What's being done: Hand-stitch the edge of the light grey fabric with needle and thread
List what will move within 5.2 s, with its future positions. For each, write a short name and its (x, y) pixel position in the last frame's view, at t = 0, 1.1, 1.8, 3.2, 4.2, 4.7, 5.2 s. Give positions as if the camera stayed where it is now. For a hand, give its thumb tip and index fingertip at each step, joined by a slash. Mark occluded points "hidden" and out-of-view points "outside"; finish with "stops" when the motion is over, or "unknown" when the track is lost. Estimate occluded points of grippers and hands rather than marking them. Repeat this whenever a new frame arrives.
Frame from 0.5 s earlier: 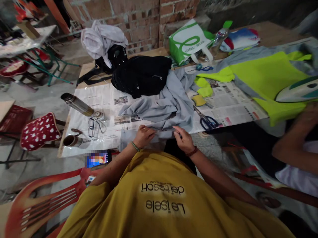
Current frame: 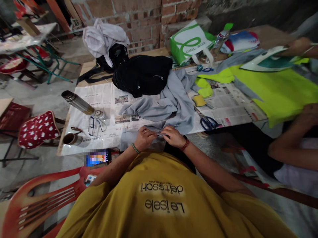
right hand: (162, 135)/(159, 135) (161, 135)/(159, 135) (166, 130)/(161, 130) (162, 140)/(161, 142) (162, 139)/(161, 142) (161, 138)/(161, 141) (160, 135)/(159, 137)

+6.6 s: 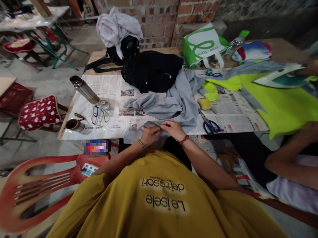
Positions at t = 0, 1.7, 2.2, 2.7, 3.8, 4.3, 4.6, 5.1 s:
light grey fabric: (172, 106) (169, 109) (166, 104) (165, 107) (167, 107) (169, 108) (169, 108) (167, 105)
left hand: (159, 130)/(161, 132) (155, 129)/(156, 129) (157, 128)/(157, 129) (157, 129)/(157, 130) (156, 132)/(158, 132) (156, 131)/(156, 132) (157, 130)/(155, 134) (157, 123)/(157, 124)
right hand: (160, 126)/(160, 127) (199, 82)/(202, 83) unknown

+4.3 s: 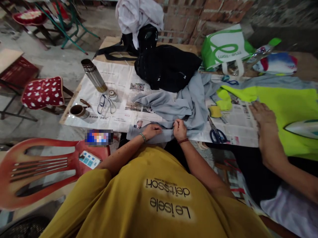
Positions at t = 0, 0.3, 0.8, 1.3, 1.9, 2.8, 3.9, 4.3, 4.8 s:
left hand: (162, 131)/(161, 132) (163, 129)/(160, 134) (164, 123)/(165, 124) (165, 124)/(166, 123) (163, 133)/(163, 135) (163, 134)/(163, 134) (163, 134)/(163, 134) (164, 133)/(164, 133) (163, 130)/(164, 130)
right hand: (176, 122)/(174, 121) (177, 121)/(175, 121) (182, 114)/(180, 112) (182, 117)/(180, 115) (171, 131)/(165, 131) (169, 133)/(163, 133) (166, 127)/(166, 128) (166, 125)/(168, 129) (165, 127)/(166, 132)

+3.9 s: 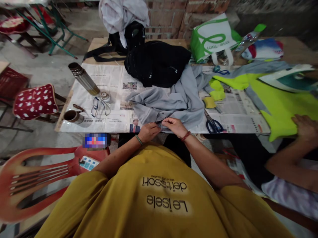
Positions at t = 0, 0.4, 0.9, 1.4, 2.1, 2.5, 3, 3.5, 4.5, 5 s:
right hand: (162, 123)/(162, 124) (162, 121)/(164, 125) (161, 123)/(163, 128) (168, 127)/(166, 129) (158, 128)/(156, 128) (159, 127)/(157, 126) (160, 127)/(158, 127) (160, 125)/(159, 126) (207, 86)/(204, 87) (161, 135)/(159, 137)

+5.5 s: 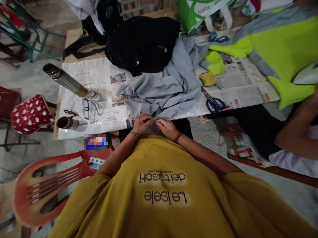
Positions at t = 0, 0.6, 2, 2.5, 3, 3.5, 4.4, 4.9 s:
sewing needle with thread: (155, 120) (155, 120) (154, 119) (154, 117) (154, 113) hidden hidden hidden
right hand: (156, 123)/(155, 127) (156, 123)/(156, 127) (155, 124)/(155, 127) (153, 120)/(154, 124) (156, 110)/(157, 114) (153, 111)/(153, 112) (150, 100)/(153, 100) (161, 86)/(156, 87)

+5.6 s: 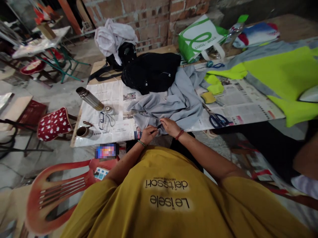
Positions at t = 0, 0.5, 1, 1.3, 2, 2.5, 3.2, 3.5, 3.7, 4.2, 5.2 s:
light grey fabric: (173, 106) (173, 104) (173, 103) (173, 104) (171, 105) (172, 105) (172, 105) (172, 105) (175, 105) (168, 111) (172, 105)
left hand: (159, 131)/(158, 132) (153, 130)/(153, 131) (142, 128)/(143, 128) (134, 126)/(135, 126) (126, 123)/(126, 124) (130, 131)/(131, 131) (133, 125)/(134, 126) (132, 125)/(133, 126) (124, 127)/(125, 127) (119, 120)/(121, 117) unknown
right hand: (162, 121)/(158, 121) (171, 120)/(168, 117) (177, 112)/(173, 108) (178, 116)/(174, 113) (174, 120)/(171, 118) (174, 120)/(171, 119) (173, 120)/(171, 118) (174, 119)/(170, 118) (179, 115)/(176, 112) (181, 111)/(177, 108) (174, 117)/(170, 115)

